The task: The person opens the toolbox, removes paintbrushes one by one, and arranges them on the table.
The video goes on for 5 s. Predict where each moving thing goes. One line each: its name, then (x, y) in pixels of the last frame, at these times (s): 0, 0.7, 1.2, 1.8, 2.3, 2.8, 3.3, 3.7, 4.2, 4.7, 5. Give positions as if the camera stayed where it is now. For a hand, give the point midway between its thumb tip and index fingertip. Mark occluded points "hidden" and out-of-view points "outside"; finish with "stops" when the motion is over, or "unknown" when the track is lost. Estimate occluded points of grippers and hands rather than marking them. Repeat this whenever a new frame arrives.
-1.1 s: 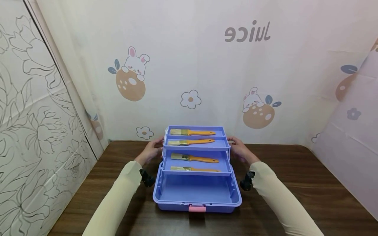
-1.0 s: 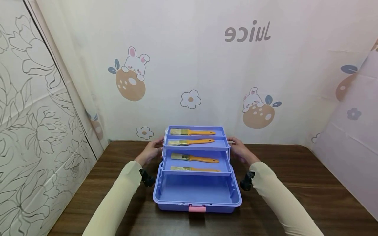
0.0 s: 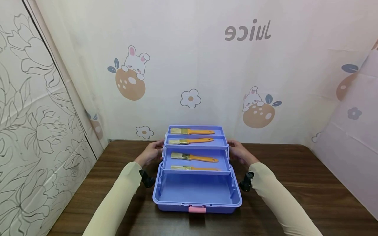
right hand: (232, 145) (231, 146) (231, 147) (231, 147) (232, 147) (235, 147) (239, 145) (236, 144) (229, 145) (218, 148) (210, 152)

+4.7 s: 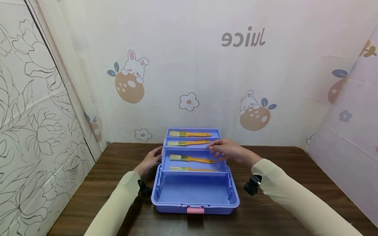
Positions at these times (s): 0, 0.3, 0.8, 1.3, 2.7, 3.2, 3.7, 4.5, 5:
orange-handled paintbrush: (193, 170) (193, 170) (193, 170) (193, 170) (192, 169) (192, 169) (193, 170) (195, 166) (197, 162)
right hand: (215, 149) (208, 153) (199, 158) (196, 162) (194, 169) (194, 170) (194, 171) (194, 166) (198, 161)

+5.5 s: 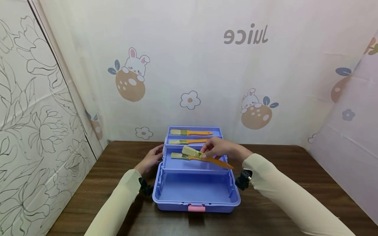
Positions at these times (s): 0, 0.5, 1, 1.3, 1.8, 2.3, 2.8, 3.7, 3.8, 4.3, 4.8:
orange-handled paintbrush: (207, 158) (217, 154) (224, 154) (229, 154) (237, 152) (242, 153) (244, 155) (242, 160) (241, 161) (240, 165) (240, 167)
right hand: (208, 156) (217, 152) (226, 151) (231, 150) (240, 148) (246, 149) (249, 151) (245, 155) (245, 156) (244, 160) (243, 163)

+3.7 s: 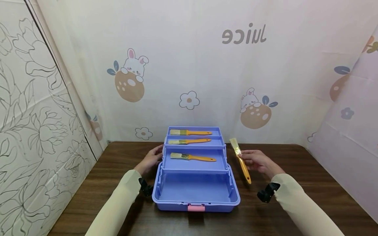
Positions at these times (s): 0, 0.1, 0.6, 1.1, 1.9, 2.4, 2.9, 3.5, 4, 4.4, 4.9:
orange-handled paintbrush: (241, 160) (240, 161) (239, 164) (239, 167) (240, 171) stops
right hand: (245, 155) (244, 156) (243, 159) (243, 163) (245, 167) (245, 168) stops

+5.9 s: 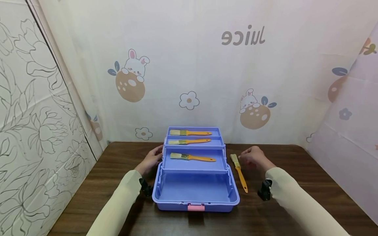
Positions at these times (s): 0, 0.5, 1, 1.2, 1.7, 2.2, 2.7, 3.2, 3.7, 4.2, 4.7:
right hand: (247, 159) (245, 153) (244, 148) (242, 146) (235, 147) (229, 147) (221, 147) (213, 149) (208, 153) (201, 158) (197, 159)

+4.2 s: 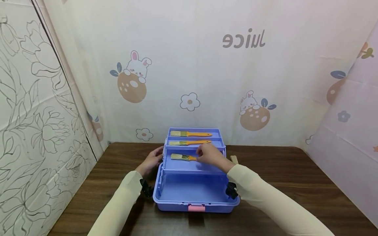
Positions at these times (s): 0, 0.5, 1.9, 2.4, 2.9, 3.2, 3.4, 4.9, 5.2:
orange-handled paintbrush: (193, 158) (193, 159) (193, 162) (194, 159) (195, 158) (197, 157) (199, 157) (218, 150) (225, 151)
right hand: (202, 159) (197, 160) (199, 163) (200, 161) (202, 160) (204, 160) (206, 159) (226, 152) (232, 153)

